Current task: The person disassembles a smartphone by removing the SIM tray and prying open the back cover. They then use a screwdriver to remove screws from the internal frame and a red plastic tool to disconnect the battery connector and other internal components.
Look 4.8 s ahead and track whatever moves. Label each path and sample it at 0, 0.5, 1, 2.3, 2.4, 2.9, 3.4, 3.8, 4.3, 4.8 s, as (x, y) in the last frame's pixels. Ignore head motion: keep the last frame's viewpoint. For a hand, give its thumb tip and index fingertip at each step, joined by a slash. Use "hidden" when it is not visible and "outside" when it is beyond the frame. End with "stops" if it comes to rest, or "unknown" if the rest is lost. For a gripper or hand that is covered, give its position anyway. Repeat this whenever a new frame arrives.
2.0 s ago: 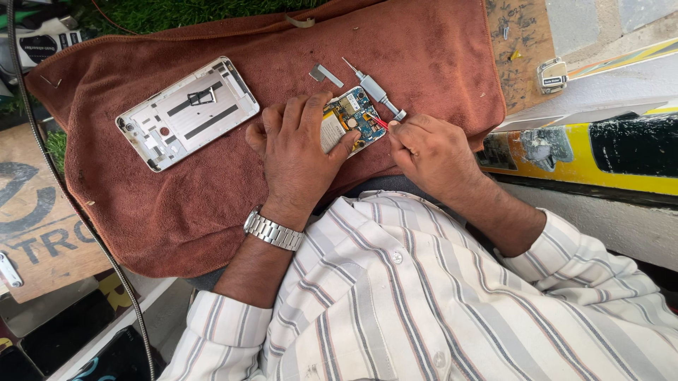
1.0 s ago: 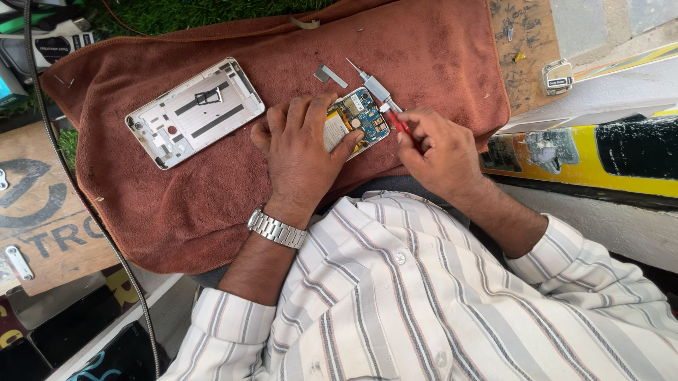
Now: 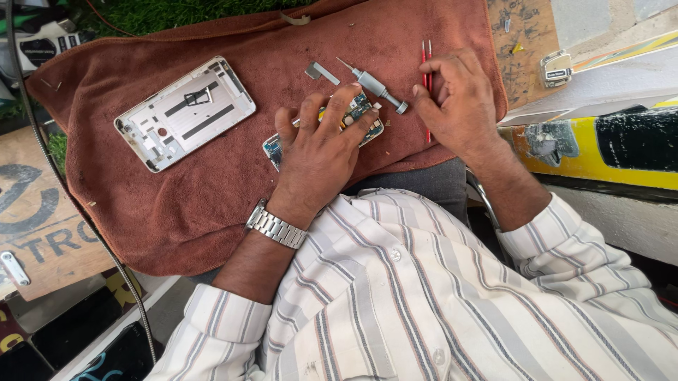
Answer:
red tweezers: (428, 91) (428, 89) (401, 86) stops
left hand: (356, 136)/(371, 115) (344, 137)/(364, 108) (341, 157)/(330, 130) (345, 165)/(329, 134) (345, 165)/(329, 134) (345, 163)/(328, 131) (347, 164)/(327, 131) (346, 165)/(327, 132) (346, 166)/(330, 136) (333, 156)/(324, 154)
right hand: (417, 88)/(428, 68) (417, 90)/(425, 68) (410, 96)/(414, 86) (371, 135)/(381, 129) (373, 132)/(384, 129) (368, 137)/(381, 126) (374, 130)/(380, 130) (370, 130)/(383, 133) (352, 137)/(353, 136) (369, 123)/(368, 114)

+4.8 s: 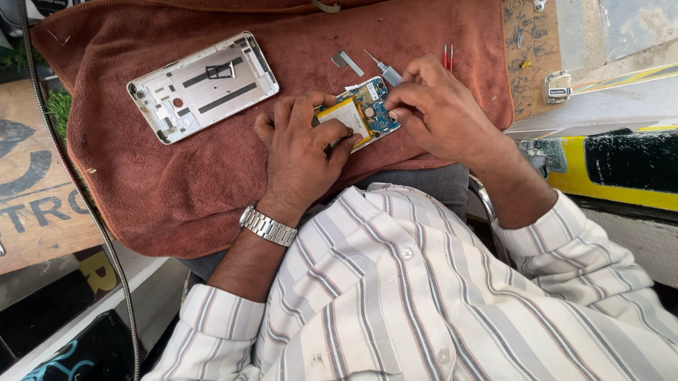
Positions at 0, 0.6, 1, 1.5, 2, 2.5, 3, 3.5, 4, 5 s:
red tweezers: (448, 61) (448, 61) (448, 61) (448, 61) (445, 89) (444, 106) (451, 102) (563, 52) (432, 149) (415, 159)
left hand: (354, 145)/(345, 142) (351, 139)/(339, 138) (351, 140)/(338, 136) (351, 136)/(340, 129) (326, 122)/(348, 115) (204, 88)/(225, 86) (149, 85)/(149, 54) (357, 153)/(346, 110) (362, 153)/(351, 104) (365, 150)/(348, 106)
right hand: (393, 116)/(393, 107) (400, 115)/(393, 104) (403, 118)/(396, 109) (397, 126)/(390, 114) (378, 130)/(374, 120) (432, 76)/(444, 62) (445, 75)/(454, 52) (529, 59)/(521, 27) (399, 142)/(409, 132) (397, 144)/(402, 135)

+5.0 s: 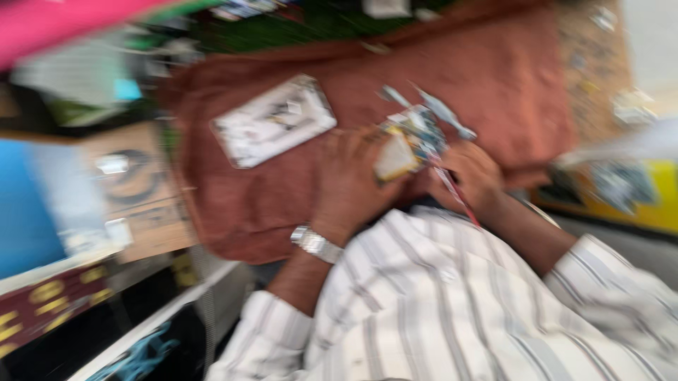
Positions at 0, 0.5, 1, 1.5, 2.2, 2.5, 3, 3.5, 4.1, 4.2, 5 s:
red tweezers: (450, 185) (461, 192) (448, 185) (444, 179) (447, 175) (442, 176) (442, 179) (453, 176) (459, 161) (455, 165) (460, 194)
opened smartphone with exposed battery and board: (394, 155) (403, 151) (392, 151) (400, 152) (394, 143) (394, 143) (393, 144) (391, 143) (386, 137) (385, 138) (398, 150)
left hand: (404, 175)/(388, 136) (417, 175)/(397, 135) (404, 172)/(384, 132) (411, 171)/(392, 135) (407, 166)/(385, 125) (406, 163)/(385, 124) (404, 165)/(384, 126) (403, 167)/(383, 126) (390, 166)/(384, 126) (390, 166)/(384, 125) (393, 173)/(402, 133)
right hand: (437, 170)/(441, 161) (443, 176)/(448, 169) (426, 170)/(432, 163) (428, 169)/(437, 165) (425, 163)/(433, 158) (423, 161)/(432, 163) (425, 161)/(432, 163) (433, 161)/(436, 151) (436, 155)/(440, 146) (434, 158)/(438, 150) (438, 188)/(441, 180)

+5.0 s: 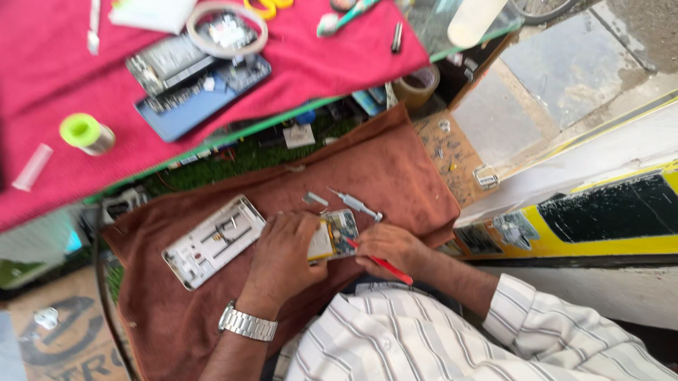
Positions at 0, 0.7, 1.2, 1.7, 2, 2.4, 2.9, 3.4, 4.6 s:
red tweezers: (379, 261) (362, 257) (358, 255) (357, 255) (358, 254) (358, 255) (361, 258) (359, 258) (351, 259)
opened smartphone with exposed battery and board: (316, 239) (302, 225) (300, 226) (298, 227) (299, 228) (298, 226) (301, 229) (298, 230) (292, 233)
left hand: (319, 259)/(316, 223) (325, 241)/(332, 216) (326, 238)/(329, 218) (320, 235)/(324, 219) (320, 237)/(329, 222) (321, 237)/(331, 218) (320, 246)/(337, 224) (311, 262)/(336, 220) (304, 267)/(333, 222)
right hand: (363, 259)/(361, 253) (355, 263)/(351, 255) (350, 263)/(343, 254) (353, 260)/(344, 251) (351, 258)/(342, 250) (353, 259)/(344, 252) (351, 261)/(345, 254) (350, 260)/(340, 255) (343, 269)/(332, 259)

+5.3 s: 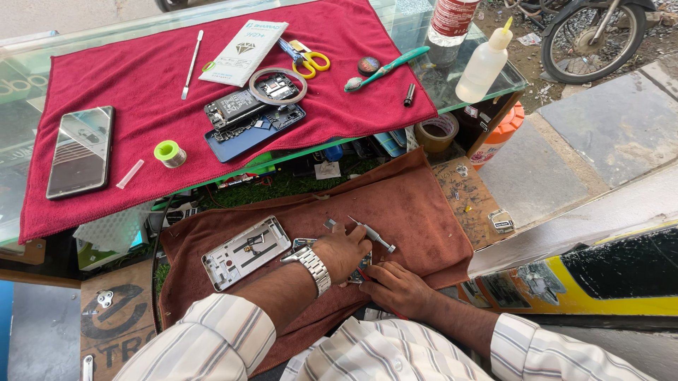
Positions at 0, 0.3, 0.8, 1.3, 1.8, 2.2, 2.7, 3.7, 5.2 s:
red tweezers: (379, 292) (377, 290) (379, 292) (380, 294) (382, 297) (391, 293) (385, 271) (385, 281) (386, 283)
left hand: (340, 289)/(366, 245) (340, 287)/(363, 244) (343, 285)/(355, 257) (344, 270)/(350, 253) (349, 274)/(354, 257) (345, 259)/(349, 257) (340, 246)/(346, 242) (348, 264)/(345, 259) (207, 255)/(210, 252)
right hand: (370, 296)/(362, 285) (371, 297)/(363, 287) (372, 297)/(364, 287) (372, 300)/(363, 287) (371, 299)/(361, 289) (376, 288)/(371, 282) (372, 268)/(369, 262) (372, 278)/(371, 269) (371, 278)/(372, 271)

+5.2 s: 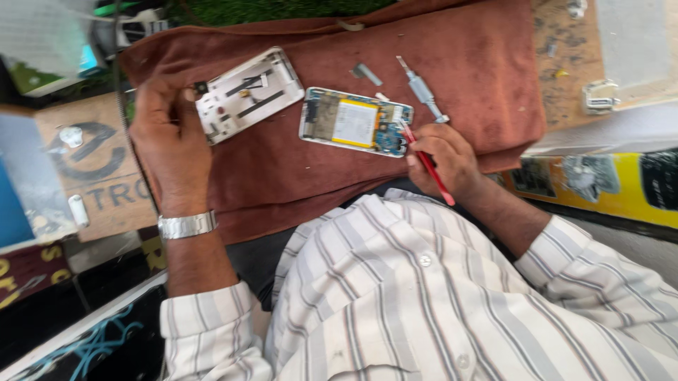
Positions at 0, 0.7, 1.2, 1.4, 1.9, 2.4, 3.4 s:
red tweezers: (428, 165) (426, 164) (430, 156) (430, 157) (433, 157) (476, 58) hidden
silver precision screwdriver: (421, 89) (421, 89) (421, 89) (421, 89) (421, 89) (421, 89) (437, 62)
small black square component: (200, 88) (215, 103) stops
left hand: (184, 89)/(187, 86) (192, 101)/(199, 93) (324, 150)/(311, 106) (324, 159)/(312, 91) (343, 165)/(314, 108) (393, 164)/(385, 103) (395, 162)/(390, 132)
right hand: (410, 155)/(414, 147) (412, 157)/(419, 147) (411, 153)/(418, 137) (412, 148)/(418, 136) (417, 157)/(422, 137) (487, 94)/(470, 70) (441, 58)/(451, 48)

